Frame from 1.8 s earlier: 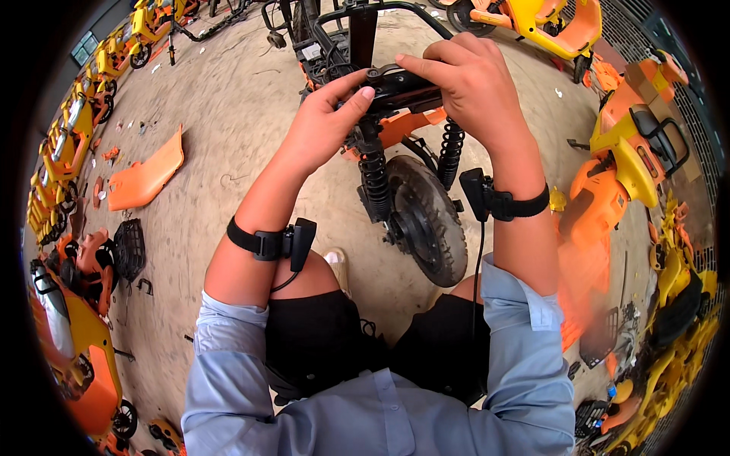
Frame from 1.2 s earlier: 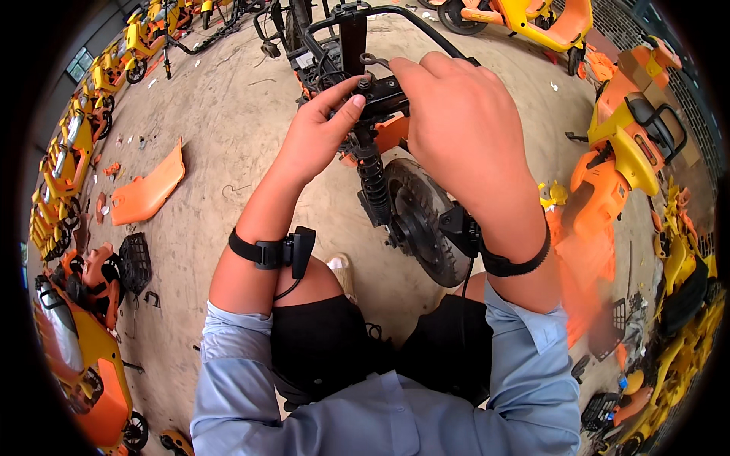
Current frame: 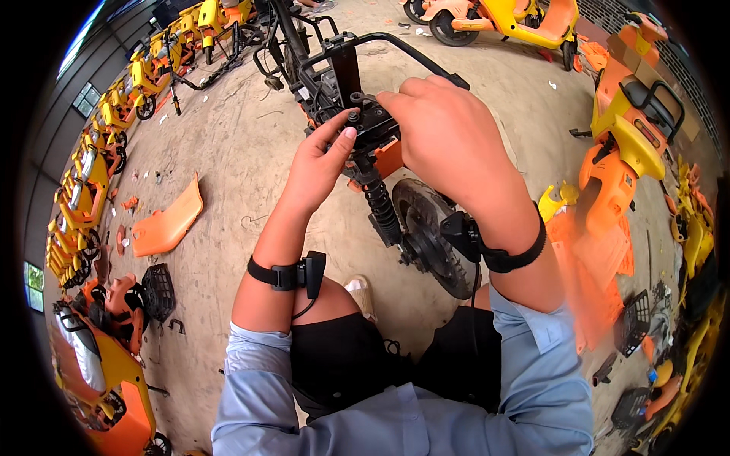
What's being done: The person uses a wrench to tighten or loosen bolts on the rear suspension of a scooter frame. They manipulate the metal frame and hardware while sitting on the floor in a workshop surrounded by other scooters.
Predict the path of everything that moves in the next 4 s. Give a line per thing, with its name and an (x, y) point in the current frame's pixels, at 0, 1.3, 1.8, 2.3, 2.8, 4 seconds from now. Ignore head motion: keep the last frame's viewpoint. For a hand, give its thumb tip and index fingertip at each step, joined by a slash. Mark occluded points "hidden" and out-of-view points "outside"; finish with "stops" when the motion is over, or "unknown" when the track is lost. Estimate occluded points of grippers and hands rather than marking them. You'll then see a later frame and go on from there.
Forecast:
dark metal ring wrench: (370, 98) (355, 119) (368, 109) (365, 108) hidden (366, 105)
right hand: (403, 126)/(397, 117) (378, 157)/(378, 144) (409, 121)/(392, 115) (410, 113)/(381, 105) (388, 139)/(385, 121) (411, 111)/(381, 104)

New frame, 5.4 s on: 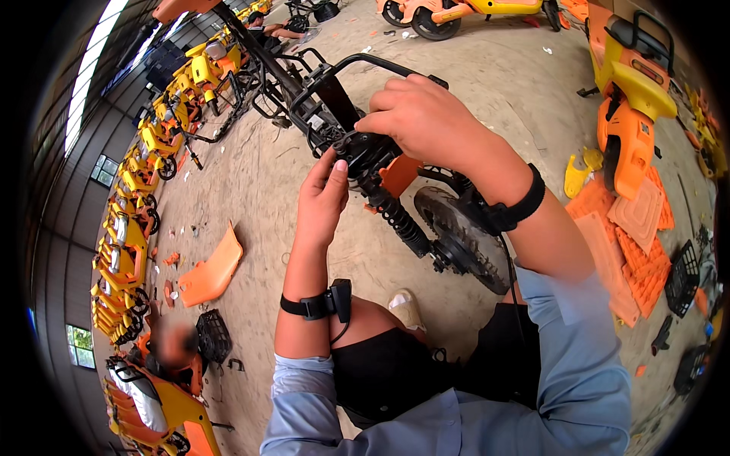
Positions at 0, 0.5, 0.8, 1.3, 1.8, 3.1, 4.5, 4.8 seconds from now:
right hand: (396, 125)/(369, 127) (392, 125)/(367, 124) (399, 137)/(373, 132) (350, 196)/(344, 169) (401, 137)/(365, 138) (399, 128)/(368, 133) (391, 128)/(361, 131) (396, 124)/(367, 129)

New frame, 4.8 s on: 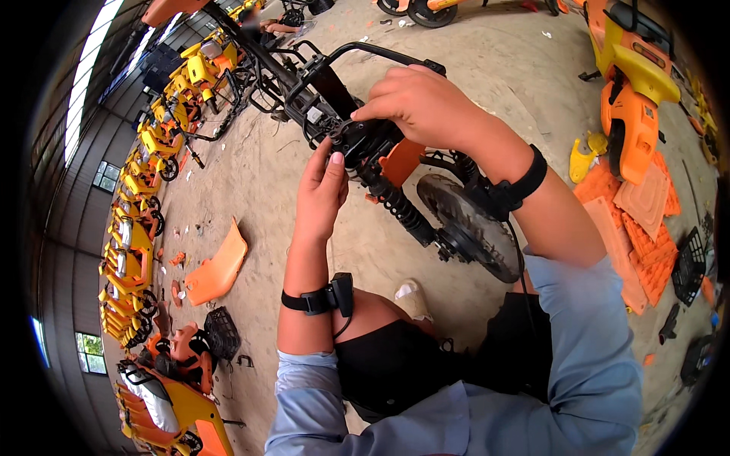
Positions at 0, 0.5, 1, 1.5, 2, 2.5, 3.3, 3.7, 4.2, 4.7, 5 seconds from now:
dark metal ring wrench: (348, 123) (339, 134) (340, 118) (344, 130) (332, 123) (347, 126) (344, 119) (342, 115) (353, 114) (354, 116) (338, 140)
right hand: (392, 111)/(362, 117) (383, 139)/(369, 136) (385, 127)/(377, 124) (384, 131)/(367, 131) (386, 141)/(364, 128) (395, 116)/(365, 118) (378, 151)/(359, 129) (395, 124)/(368, 112) (397, 99)/(365, 102) (400, 104)/(369, 105) (375, 181)/(374, 167)

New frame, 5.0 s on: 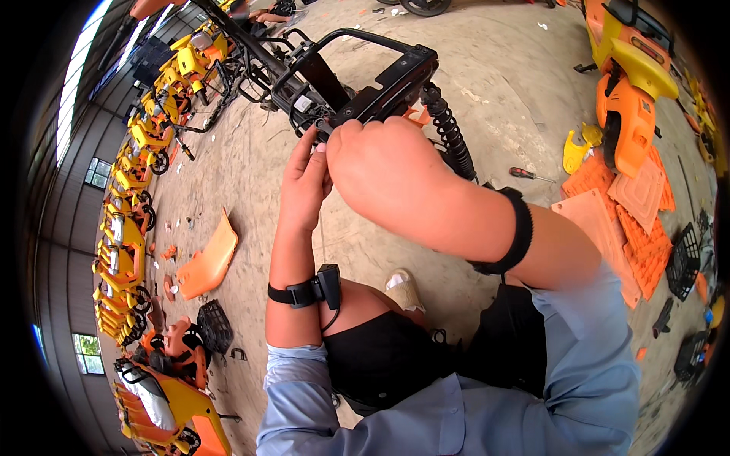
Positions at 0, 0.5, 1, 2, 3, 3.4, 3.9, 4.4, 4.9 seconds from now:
dark metal ring wrench: (325, 127) (340, 109) (340, 112) (340, 109) (340, 103) (339, 101) (338, 96) (326, 135) (301, 169)
right hand: (364, 169)/(362, 154) (383, 111)/(360, 102) (390, 110)/(359, 101) (388, 99)/(355, 99) (386, 89)/(348, 92) (372, 89)/(354, 87) (366, 85)/(359, 83) (358, 185)/(355, 174) (313, 207)/(303, 197)

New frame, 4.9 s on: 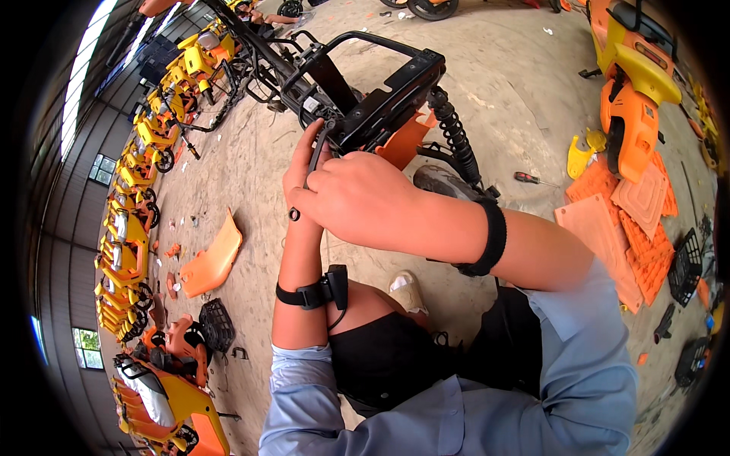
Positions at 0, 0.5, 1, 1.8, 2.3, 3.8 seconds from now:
dark metal ring wrench: (311, 169) (299, 176) (288, 129) (306, 88) (321, 75) (302, 170)
left hand: (332, 147)/(323, 121) (323, 139)/(328, 120) (305, 123)/(330, 122) (334, 106)/(344, 112) (337, 107)/(345, 114) (330, 128)/(335, 117)
right hand: (323, 206)/(313, 196) (326, 149)/(322, 133) (356, 154)/(333, 122) (367, 139)/(349, 108) (327, 110)/(330, 91) (334, 154)/(329, 138)

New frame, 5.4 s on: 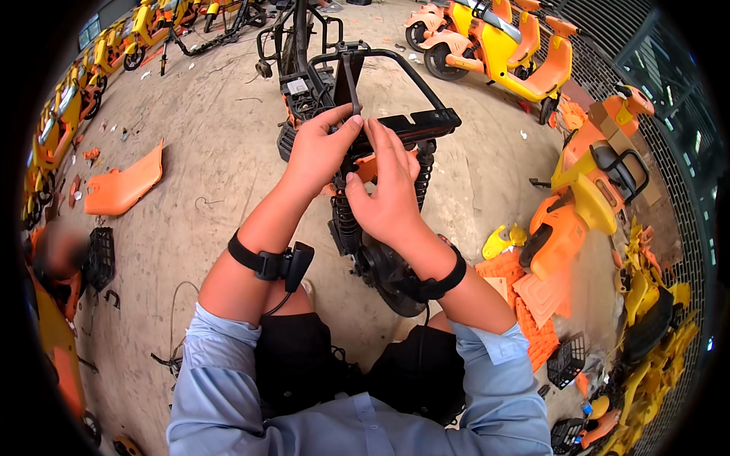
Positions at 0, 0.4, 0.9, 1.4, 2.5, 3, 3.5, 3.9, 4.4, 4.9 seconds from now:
dark metal ring wrench: (350, 81) (387, 93) (391, 95) (399, 105) (329, 155) (317, 99) (352, 83) (362, 83) (403, 109) (394, 126)
left hand: (357, 117)/(355, 110) (356, 118)/(361, 109) (358, 118)/(363, 112) (356, 117)/(364, 117) (358, 143)/(358, 127) (340, 106)/(341, 119) (362, 118)/(355, 113) (358, 117)/(353, 109) (353, 117)/(360, 118) (349, 118)/(353, 117)
right hand: (354, 180)/(377, 121) (372, 144)/(422, 93) (403, 123)/(420, 97) (427, 112)/(412, 97) (303, 197)/(327, 124) (362, 139)/(369, 116) (362, 148)/(370, 120) (361, 156)/(370, 122) (390, 134)/(391, 120) (389, 154)/(394, 123)

